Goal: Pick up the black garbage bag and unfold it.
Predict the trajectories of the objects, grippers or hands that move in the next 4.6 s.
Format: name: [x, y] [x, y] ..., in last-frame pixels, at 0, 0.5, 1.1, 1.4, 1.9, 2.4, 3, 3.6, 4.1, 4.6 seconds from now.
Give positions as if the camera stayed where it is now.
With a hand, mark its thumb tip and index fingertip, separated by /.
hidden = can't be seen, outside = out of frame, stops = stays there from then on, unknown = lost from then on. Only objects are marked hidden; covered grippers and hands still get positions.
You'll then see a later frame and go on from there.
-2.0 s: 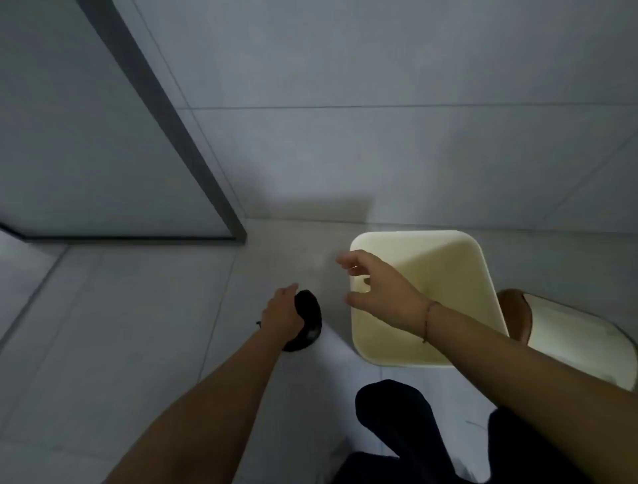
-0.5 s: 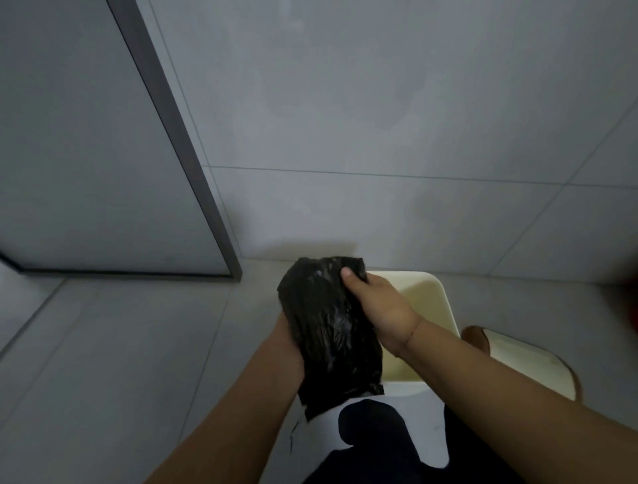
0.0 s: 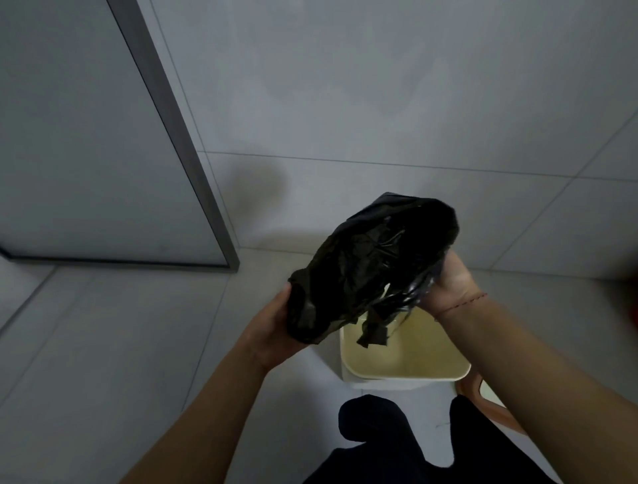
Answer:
black garbage bag: [379, 259] [403, 255] [369, 299] [366, 299] [405, 260] [380, 271] [433, 278] [431, 292] [397, 282] [405, 292]
roll of black garbage bags: [302, 311] [262, 325] [286, 327] [288, 328] [287, 340] stops
left hand: [294, 282]/[323, 285] [272, 316]/[280, 314] [290, 332]/[283, 333] [299, 334]/[271, 308] [346, 330]/[355, 305] [334, 226]/[331, 225] [513, 225]/[457, 201] [435, 264]/[430, 294] [312, 249]/[326, 256] [296, 235]/[316, 256]
right hand: [410, 235]/[388, 232] [433, 226]/[405, 238] [418, 259]/[399, 257] [410, 257]/[390, 259] [451, 229]/[420, 224] [479, 290]/[475, 296] [474, 226]/[470, 227] [486, 236]/[476, 226] [498, 277]/[504, 281] [503, 291]/[491, 296]

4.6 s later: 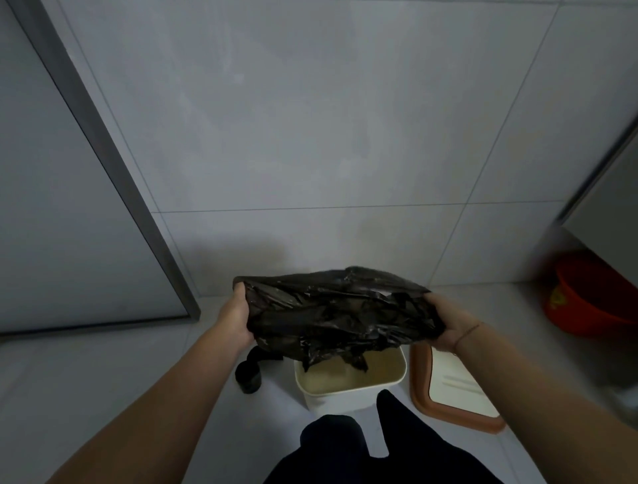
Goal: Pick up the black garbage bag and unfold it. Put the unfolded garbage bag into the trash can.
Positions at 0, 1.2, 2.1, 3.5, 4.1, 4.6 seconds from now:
black garbage bag: [339, 312] [345, 343] [346, 316] [343, 345] [346, 344] [346, 336]
left hand: [243, 276]/[264, 292] [291, 322]/[295, 341] [310, 312]/[301, 283] [307, 387]/[306, 393] [294, 405]/[300, 399] [292, 367]/[303, 374]
right hand: [412, 299]/[402, 305] [397, 322]/[397, 336] [394, 302]/[393, 274] [401, 357]/[404, 363] [411, 355]/[413, 361] [411, 337]/[398, 337]

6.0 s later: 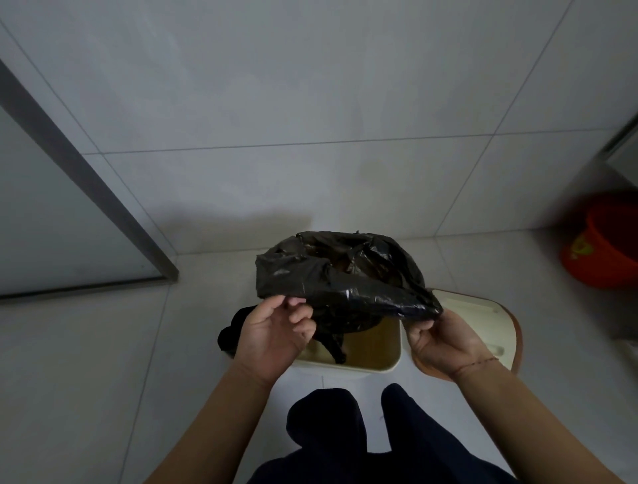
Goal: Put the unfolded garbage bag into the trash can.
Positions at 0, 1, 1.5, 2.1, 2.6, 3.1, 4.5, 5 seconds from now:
black garbage bag: [344, 279] [332, 308] [330, 319] [333, 320] [332, 324] [333, 316] [344, 329] [340, 312]
left hand: [293, 296]/[291, 292] [312, 366]/[326, 366] [341, 404]/[352, 401] [288, 388]/[288, 377] [269, 343]/[288, 337] [295, 266]/[285, 237] [265, 270]/[274, 280] [294, 289]/[292, 282]
right hand: [423, 304]/[403, 292] [411, 326]/[398, 338] [370, 390]/[370, 384] [415, 346]/[392, 348] [400, 331]/[383, 333] [376, 293]/[381, 251] [378, 258]/[364, 249] [337, 344]/[326, 322]

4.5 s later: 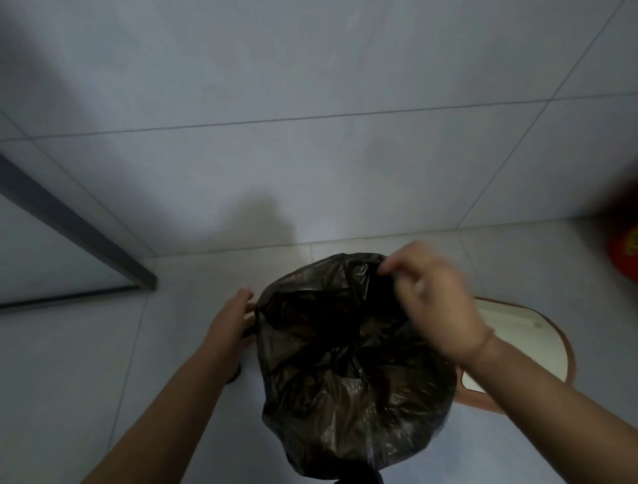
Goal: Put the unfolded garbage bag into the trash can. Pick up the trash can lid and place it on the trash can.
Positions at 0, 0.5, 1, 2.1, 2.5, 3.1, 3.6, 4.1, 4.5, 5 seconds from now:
black garbage bag: [354, 364] [348, 340] [340, 359] [342, 320] [342, 320] [342, 320] [342, 320] [342, 320] [342, 320] [353, 403]
cream swing lid with brown rim: [516, 349] [516, 349] [516, 349] [516, 349] [505, 350] [572, 261] [358, 351] [358, 331] [355, 323] [351, 307]
cream plastic trash can: [354, 369] [354, 369] [354, 369] [354, 369] [354, 369] [354, 369] [354, 369] [354, 369] [354, 369] [355, 422]
left hand: [251, 286]/[264, 296] [287, 314]/[285, 304] [330, 320]/[338, 310] [526, 325]/[519, 302] [486, 337]/[461, 314] [537, 263]/[480, 208] [304, 357]/[279, 304] [291, 323]/[275, 304] [305, 334]/[289, 303] [299, 301]/[288, 270]
right hand: [401, 276]/[380, 264] [344, 368]/[330, 338] [348, 373]/[337, 333] [564, 362]/[587, 349] [560, 347]/[558, 344] outside [427, 321]/[418, 291] [432, 302]/[429, 268] [426, 301]/[424, 272] [423, 282]/[416, 264]

